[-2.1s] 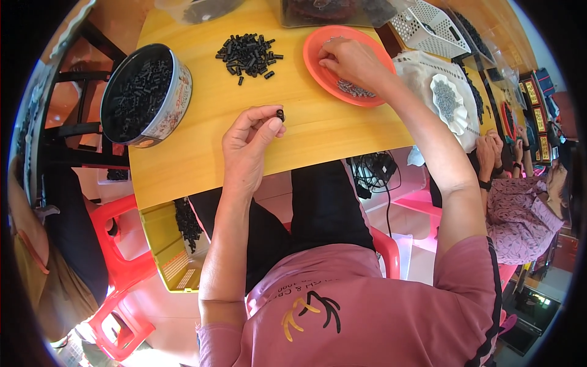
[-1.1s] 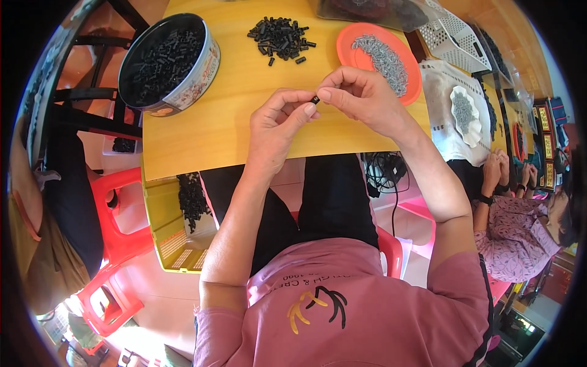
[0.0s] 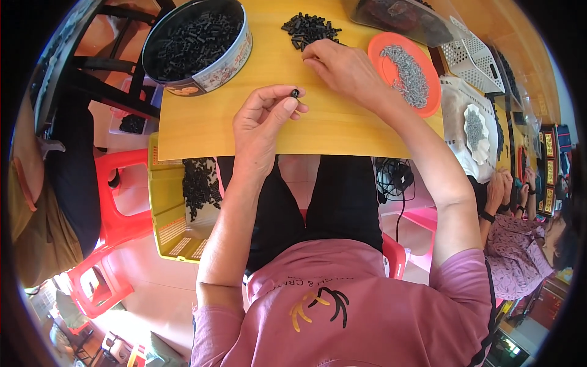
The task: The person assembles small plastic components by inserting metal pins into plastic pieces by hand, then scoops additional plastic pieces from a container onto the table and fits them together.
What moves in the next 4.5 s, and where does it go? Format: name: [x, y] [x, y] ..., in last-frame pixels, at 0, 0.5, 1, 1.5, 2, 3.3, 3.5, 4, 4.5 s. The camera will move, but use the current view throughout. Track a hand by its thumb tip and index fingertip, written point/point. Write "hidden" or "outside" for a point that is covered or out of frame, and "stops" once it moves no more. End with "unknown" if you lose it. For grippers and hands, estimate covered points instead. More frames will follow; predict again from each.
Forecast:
black plastic socket piece: [294, 94] [311, 89] [320, 94] [322, 94] [321, 98] hidden hidden hidden hidden
black plastic cap piece: [313, 70] [322, 85] [327, 92] [331, 93] [333, 98] hidden hidden hidden hidden
black plastic socket piece: [332, 60] [332, 60] [332, 60] [332, 60] [332, 60] [330, 58] [329, 58] [319, 81] [326, 96]
left hand: [293, 100]/[293, 88] [307, 96]/[307, 83] [322, 101]/[320, 88] [326, 101]/[325, 86] [319, 107]/[319, 95] [190, 172]/[180, 156] [173, 187]/[166, 175] [282, 119]/[285, 104] [324, 105]/[324, 92]
right hand: [311, 63]/[311, 58] [332, 81]/[320, 75] [337, 89]/[331, 89] [342, 90]/[333, 91] [352, 87]/[331, 95] [329, 69]/[329, 64] [337, 58]/[339, 54] [324, 89]/[326, 79] [341, 104]/[335, 97]

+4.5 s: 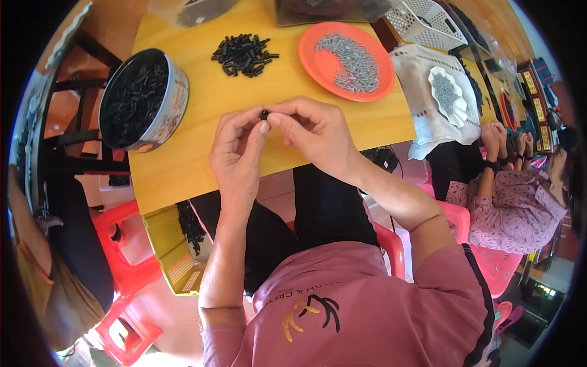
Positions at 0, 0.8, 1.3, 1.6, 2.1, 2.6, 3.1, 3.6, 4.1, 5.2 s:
black plastic socket piece: [264, 115] [275, 117] [277, 117] [277, 115] [279, 112] [281, 117] [278, 113] [281, 114] [276, 111] [269, 111]
small metal pin: hidden hidden hidden hidden [297, 103] [280, 113] hidden hidden hidden hidden
black plastic cap piece: hidden hidden hidden hidden hidden hidden hidden [270, 64] [282, 72] [270, 110]
left hand: [264, 124]/[261, 112] [275, 125]/[273, 113] [276, 125]/[274, 113] [276, 123]/[275, 112] [276, 121]/[273, 109] [279, 123]/[277, 114] [276, 121]/[273, 110] [277, 121]/[274, 111] [272, 119]/[269, 109] [267, 117]/[264, 109]
right hand: [278, 119]/[272, 113] [336, 60]/[333, 53] [329, 60]/[323, 52] [327, 62]/[322, 56] [305, 97]/[298, 96] [286, 113]/[284, 113] [276, 60]/[278, 56] [281, 59]/[278, 56] [288, 77]/[293, 73] [282, 106]/[272, 100]

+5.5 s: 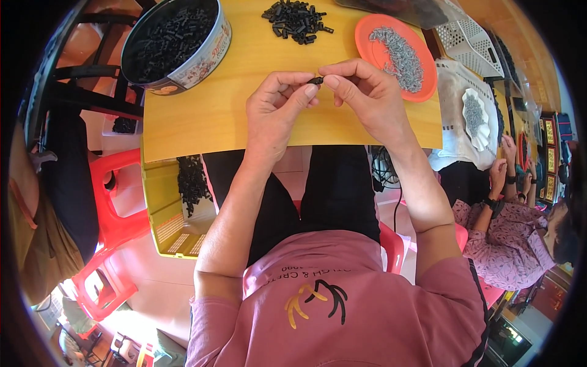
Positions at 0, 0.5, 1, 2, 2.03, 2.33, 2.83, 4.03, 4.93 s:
black plastic socket piece: [313, 82] [318, 89] [319, 98] [345, 120] [345, 121] hidden hidden hidden hidden
black plastic cap piece: [320, 80] [323, 86] [325, 99] [355, 120] [355, 121] hidden hidden hidden hidden
left hand: [312, 87]/[309, 78] [313, 91]/[317, 86] [318, 103]/[318, 99] [342, 125]/[346, 107] [343, 128]/[347, 110] [326, 153]/[330, 136] [169, 195]/[156, 181] [300, 84]/[305, 73] [304, 87]/[305, 72]
right hand: [331, 80]/[323, 73] [335, 86]/[330, 80] [338, 96]/[330, 90] [363, 114]/[339, 116] [364, 117]/[344, 120] [327, 142]/[328, 142] [327, 41]/[323, 36] [314, 86]/[311, 80] [384, 50]/[384, 45]

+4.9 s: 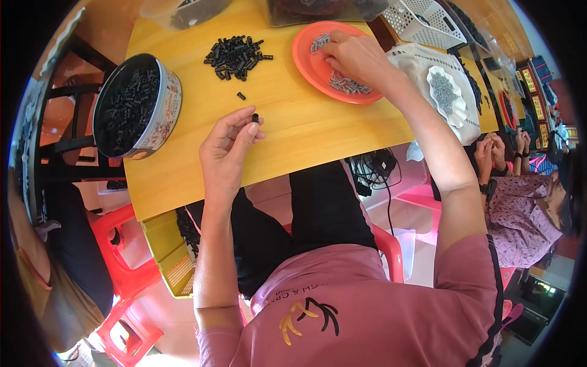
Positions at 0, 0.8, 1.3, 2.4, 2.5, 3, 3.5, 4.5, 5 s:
black plastic socket piece: [255, 118] [257, 118] [257, 117] [251, 121] [252, 121] [256, 126] [254, 148] [161, 239] hidden
black plastic cap piece: [241, 95] [241, 95] hidden [253, 119] [255, 119] [258, 126] [265, 142] [166, 234] hidden
left hand: [252, 126]/[251, 110] [256, 125]/[256, 114] [256, 124]/[255, 113] [256, 125]/[252, 117] [255, 125]/[252, 119] [255, 131]/[258, 122] [255, 154]/[253, 139] [165, 246]/[157, 238] [186, 216]/[181, 207]
right hand: [330, 58]/[328, 52] [264, 112]/[258, 107] [244, 92]/[242, 84] [260, 116]/[259, 113] [259, 115]/[259, 115] [263, 121]/[263, 120] [274, 132]/[258, 133] [237, 109]/[235, 96] [252, 86]/[251, 75]

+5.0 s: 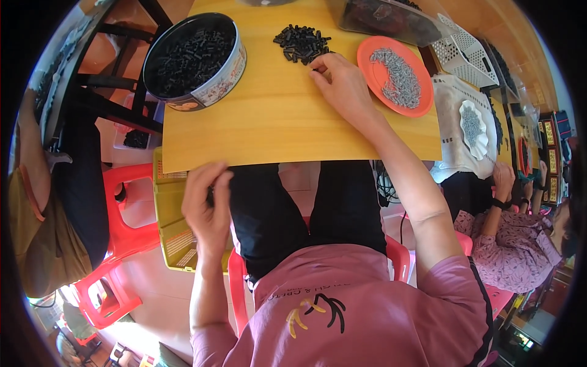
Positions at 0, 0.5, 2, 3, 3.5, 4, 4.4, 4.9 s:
small metal pin: hidden hidden hidden hidden hidden hidden [377, 56] [331, 91]
left hand: [222, 176]/[221, 165] [315, 106]/[316, 95] unknown
right hand: [314, 74]/[315, 64] [339, 94]/[326, 91] [376, 61]/[377, 58] [385, 67]/[384, 62] [371, 66]/[377, 63] [374, 59]/[378, 63] [385, 56]/[381, 65] [336, 89]/[332, 90]

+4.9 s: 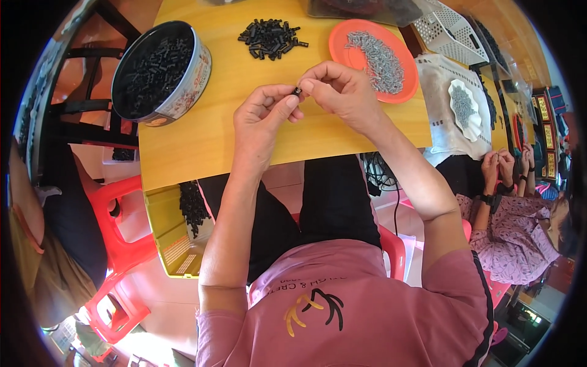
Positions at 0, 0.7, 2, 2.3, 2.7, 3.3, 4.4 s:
black plastic socket piece: [297, 92] [289, 89] hidden [264, 98] stops
black plastic cap piece: hidden hidden hidden [274, 65] [268, 61] hidden [269, 92]
right hand: [306, 85]/[302, 86] [296, 75]/[290, 75] [275, 64]/[275, 58] [278, 69]/[276, 61] [276, 67]/[273, 57] [284, 70]/[283, 65] [278, 82]/[271, 90]

